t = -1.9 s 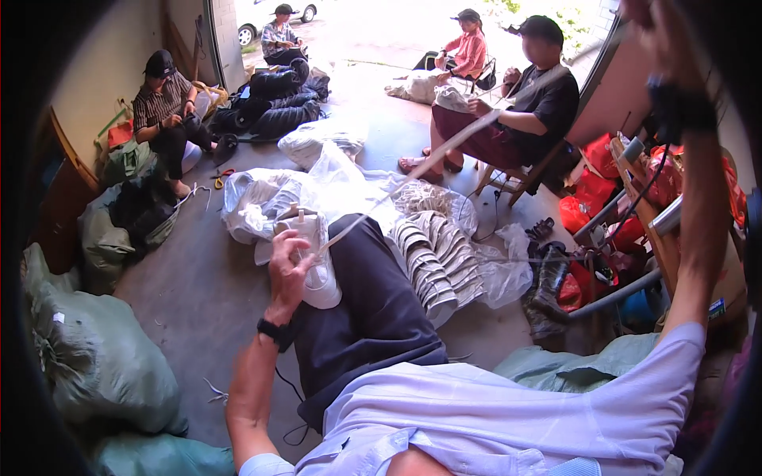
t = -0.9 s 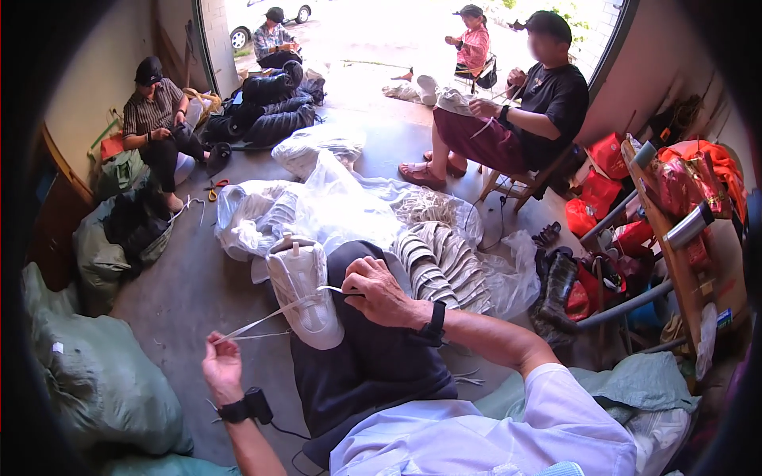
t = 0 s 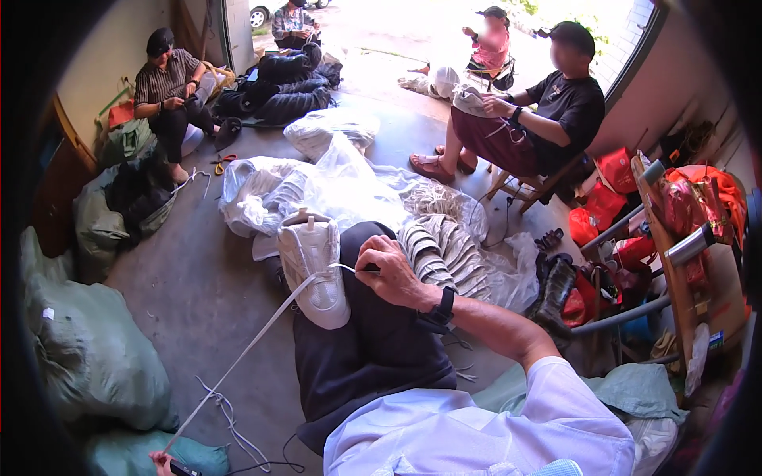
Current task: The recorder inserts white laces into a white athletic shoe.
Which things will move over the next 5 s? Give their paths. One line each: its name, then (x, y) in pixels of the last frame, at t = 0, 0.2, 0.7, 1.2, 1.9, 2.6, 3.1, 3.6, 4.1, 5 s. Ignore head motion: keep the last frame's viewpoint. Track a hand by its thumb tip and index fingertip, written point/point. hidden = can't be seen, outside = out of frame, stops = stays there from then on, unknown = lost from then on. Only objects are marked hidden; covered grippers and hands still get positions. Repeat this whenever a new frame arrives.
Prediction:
white shoelace: (300, 289) (301, 291) (288, 306) (314, 277) (318, 276) (307, 273) (304, 280) (331, 273) (337, 271) (340, 256)
left hand: (145, 436)/(143, 431) (145, 445)/(143, 440) (149, 383)/(151, 375) (297, 279)/(299, 282) (304, 278)/(302, 282) (299, 284)/(296, 275) (307, 289)/(299, 280) (303, 284)/(297, 282) (305, 284)/(301, 281) (305, 280)/(304, 276)
right hand: (360, 276)/(362, 271) (361, 275)/(363, 271) (340, 281)/(328, 262) (346, 303)/(323, 283) (343, 304)/(320, 283) (319, 283)/(310, 280) (310, 280)/(306, 277) (390, 173)/(383, 171) (414, 209)/(410, 196) (427, 194)/(423, 191)

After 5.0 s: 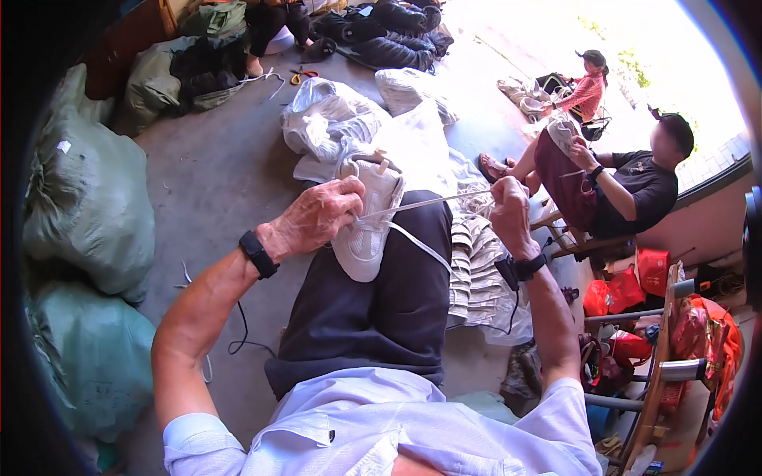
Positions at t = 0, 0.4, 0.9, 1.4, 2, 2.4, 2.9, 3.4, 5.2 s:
white shoelace: (395, 211) (407, 214) (419, 216) (429, 238) (362, 217) (374, 218) (365, 220) (327, 221) (385, 223)
left hand: (352, 217)/(354, 213) (376, 212)/(381, 206) (396, 225)/(402, 209) (393, 230)/(387, 225) (159, 147)/(171, 142) (93, 176)/(96, 189) (115, 164)/(124, 165) (81, 190)/(88, 183) (364, 297)/(364, 291)
right hand: (499, 197)/(497, 192) (496, 203)/(491, 197) (533, 194)/(516, 189) (575, 214)/(560, 208) (613, 251)/(610, 244) (620, 262)/(617, 257) (615, 277)/(612, 274) (502, 214)/(497, 214) (354, 279)/(355, 263)

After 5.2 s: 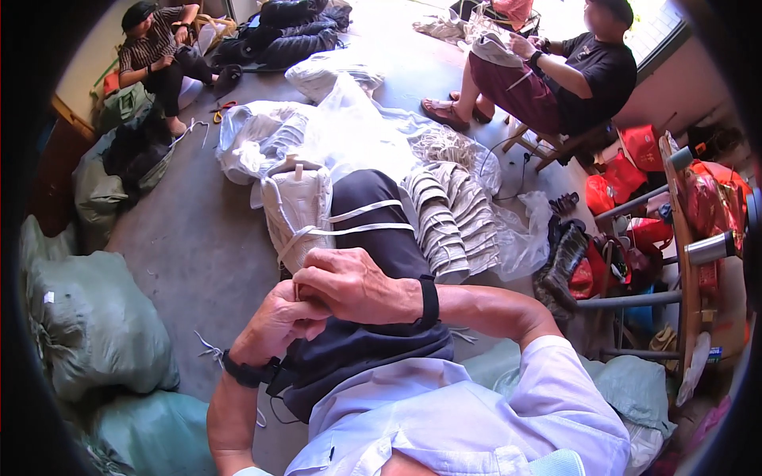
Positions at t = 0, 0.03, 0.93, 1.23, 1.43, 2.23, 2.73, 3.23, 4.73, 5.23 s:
white athletic shoe: (298, 217) (298, 217) (298, 217) (298, 217) (298, 217) (303, 233) (308, 225) (305, 240) (303, 234) (300, 234)
white shoelace: (316, 231) (318, 231) (307, 233) (305, 236) (307, 233) (305, 236) (313, 236) (308, 235) (346, 212) (351, 214)
left hand: (327, 310)/(324, 305) (329, 310)/(325, 303) (309, 276)/(308, 271) (278, 248)/(284, 255) (282, 238)/(286, 244) (287, 229)/(288, 217) (302, 221)/(295, 223) (304, 200)/(295, 204) (285, 167)/(294, 169) (287, 168)/(289, 170)
right hand: (312, 296)/(303, 283) (313, 297)/(303, 283) (324, 267)/(329, 261) (328, 250)/(336, 243) (332, 251)/(340, 244) (332, 222)/(314, 210) (329, 223)/(333, 216) (260, 170)/(266, 166) (584, 162)/(584, 166) (594, 173)/(593, 176)

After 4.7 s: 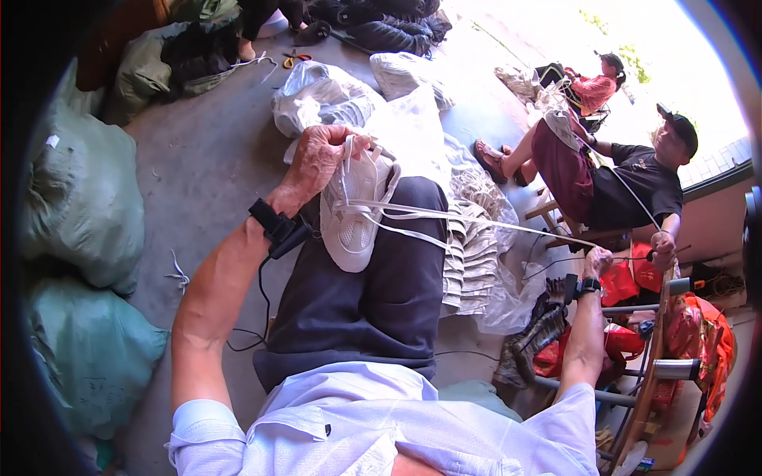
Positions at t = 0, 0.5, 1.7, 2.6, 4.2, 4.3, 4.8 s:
white shoelace: (381, 207) (384, 210) (379, 213) (371, 212) (370, 207) (370, 208) (351, 204)
left hand: (366, 139)/(370, 145) (369, 141)/(366, 144) (353, 222)/(344, 213) (338, 210)/(329, 213) (337, 202)/(338, 207) (338, 203)/(338, 208) (344, 204)/(342, 208)
right hand: (600, 256)/(597, 259) (603, 269)/(602, 271) (427, 224)/(431, 218) (424, 222)/(429, 217) (418, 213)/(422, 211) (409, 213)/(413, 212) (365, 214)/(366, 211)

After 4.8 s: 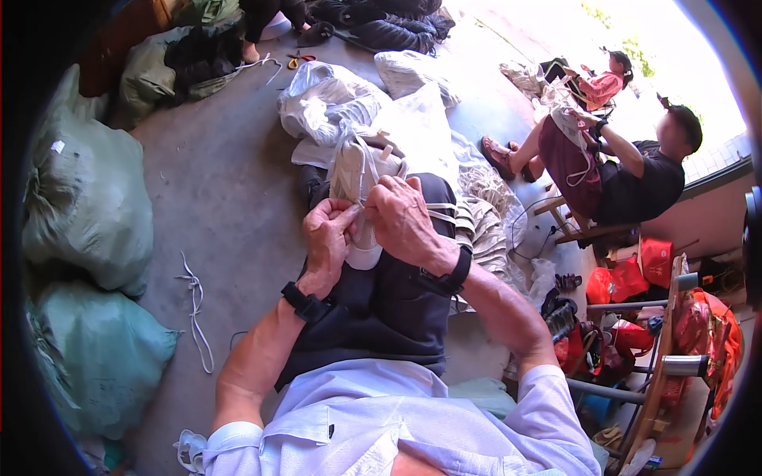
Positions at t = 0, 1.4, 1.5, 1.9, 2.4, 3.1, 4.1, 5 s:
white shoelace: (361, 202) (377, 203) (377, 204) (359, 200) (374, 206) (374, 208) (368, 205) (383, 201)
left hand: (353, 203)/(351, 207) (354, 201)/(353, 208) (352, 202)/(353, 209) (351, 202)/(353, 211) (356, 205)/(355, 203) (357, 207)/(356, 198) (338, 198)/(338, 208) (347, 199)/(349, 207)
right hand: (374, 212)/(376, 209) (428, 202)/(427, 202) (420, 202)/(423, 201) (369, 209)/(372, 203) (399, 195)/(403, 194) (399, 212)/(402, 209) (399, 208)/(400, 207) (435, 197)/(436, 194)

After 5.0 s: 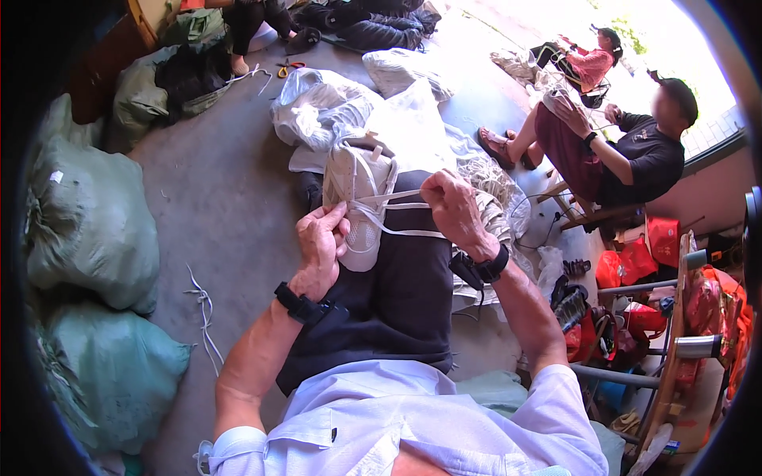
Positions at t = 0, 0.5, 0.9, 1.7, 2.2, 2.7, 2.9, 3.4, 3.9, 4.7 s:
white shoelace: (375, 202) (372, 205) (375, 206) (325, 200) (310, 190) (369, 201) (370, 202) (371, 199) (383, 196) (361, 200)
left hand: (340, 204)/(342, 211) (354, 177)/(366, 164) (357, 179)/(361, 170) (92, 180)/(90, 177) (105, 175)/(103, 157) (349, 208)/(340, 163) (335, 202)/(328, 164) (294, 187)/(305, 196) (188, 157)/(198, 153) (99, 188)/(106, 179)
right hand: (428, 193)/(429, 190) (397, 220)/(401, 217) (403, 203)/(416, 210) (385, 225)/(382, 207) (388, 212)/(389, 209) (451, 204)/(450, 205) (482, 199)/(474, 201) (597, 205)/(592, 190) (662, 220)/(650, 198) (632, 224)/(626, 221)

